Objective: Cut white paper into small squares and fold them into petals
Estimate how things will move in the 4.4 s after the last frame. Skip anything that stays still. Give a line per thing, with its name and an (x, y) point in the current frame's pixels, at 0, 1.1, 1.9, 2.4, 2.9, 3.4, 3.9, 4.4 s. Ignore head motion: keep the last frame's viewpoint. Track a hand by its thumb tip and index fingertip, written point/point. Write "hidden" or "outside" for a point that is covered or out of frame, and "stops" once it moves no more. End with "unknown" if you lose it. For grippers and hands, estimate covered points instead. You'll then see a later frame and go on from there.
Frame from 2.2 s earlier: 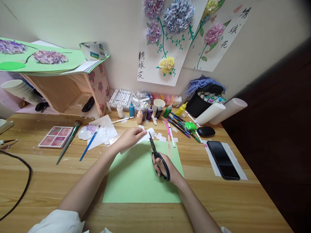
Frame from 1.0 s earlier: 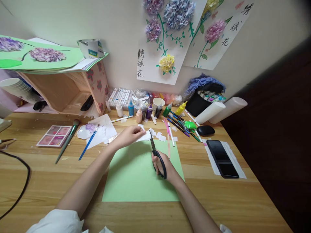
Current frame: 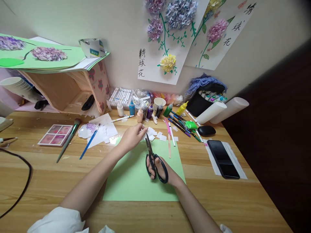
black scissors: (152, 157) (153, 156) (154, 154) (155, 153) (157, 151) (167, 146) (154, 154) (155, 154)
white paper strip: (145, 128) (145, 130) (144, 129) (145, 130) (145, 132) (149, 134) (146, 130) (148, 132)
left hand: (147, 129)/(144, 134) (148, 130)/(145, 134) (146, 128)/(140, 135) (147, 129)/(141, 136) (148, 130)/(142, 136) (151, 135)/(144, 140) (147, 129)/(141, 135) (149, 131)/(143, 137)
right hand: (157, 158)/(148, 166) (156, 158)/(150, 165) (160, 157)/(151, 163) (155, 155)/(152, 161) (165, 146)/(149, 158) (161, 144)/(158, 148) (157, 153)/(149, 163) (156, 153)/(150, 163)

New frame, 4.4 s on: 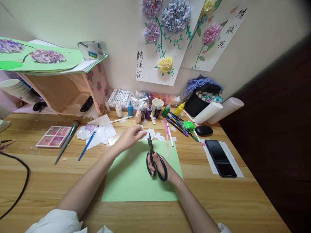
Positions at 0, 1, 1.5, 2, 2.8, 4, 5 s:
black scissors: (153, 155) (153, 154) (155, 153) (151, 156) (152, 156) (153, 153) (167, 145)
white paper strip: (146, 133) (147, 133) (146, 133) (143, 128) (146, 131) (147, 133) (157, 143)
left hand: (147, 132)/(141, 137) (148, 133)/(141, 139) (146, 133)/(142, 138) (144, 128)/(138, 133) (148, 130)/(142, 135) (149, 133)/(143, 136) (157, 142)/(149, 146)
right hand: (154, 153)/(148, 163) (155, 154)/(148, 163) (154, 151)/(151, 160) (157, 155)/(146, 166) (156, 155)/(148, 164) (155, 154)/(149, 162) (158, 145)/(160, 146)

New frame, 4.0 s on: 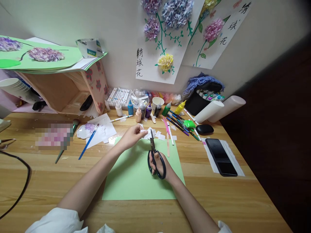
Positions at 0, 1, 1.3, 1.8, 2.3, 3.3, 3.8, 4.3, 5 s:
black scissors: (154, 152) (167, 144) (163, 146) (153, 153) (153, 152) (153, 152) (162, 147) (181, 143) (193, 150)
white paper strip: (147, 132) (157, 142) (148, 133) (149, 131) (149, 131) (148, 132) hidden hidden hidden
left hand: (149, 131)/(143, 135) (157, 141)/(149, 145) (152, 132)/(146, 137) (148, 130)/(145, 134) (149, 130)/(146, 135) (150, 131)/(147, 137) (130, 157)/(129, 149) (128, 150)/(127, 151) (154, 146)/(159, 137)
right hand: (155, 153)/(150, 161) (158, 144)/(160, 145) (164, 141)/(153, 150) (157, 150)/(146, 162) (154, 152)/(148, 161) (153, 150)/(148, 160) (175, 141)/(158, 154) (188, 141)/(171, 145) (191, 150)/(192, 146)

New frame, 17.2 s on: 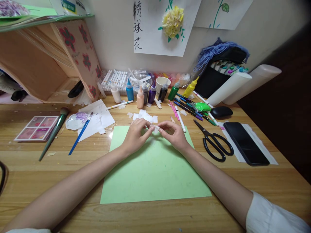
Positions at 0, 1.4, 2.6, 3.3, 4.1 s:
left hand: (154, 128)/(152, 130) (148, 123)/(149, 127) (153, 127)/(153, 131) (158, 132)/(159, 125) (157, 132)/(151, 134)
right hand: (158, 129)/(156, 127) (160, 127)/(161, 124) (158, 127)/(159, 127) (156, 131)/(157, 131) (159, 129)/(157, 133)

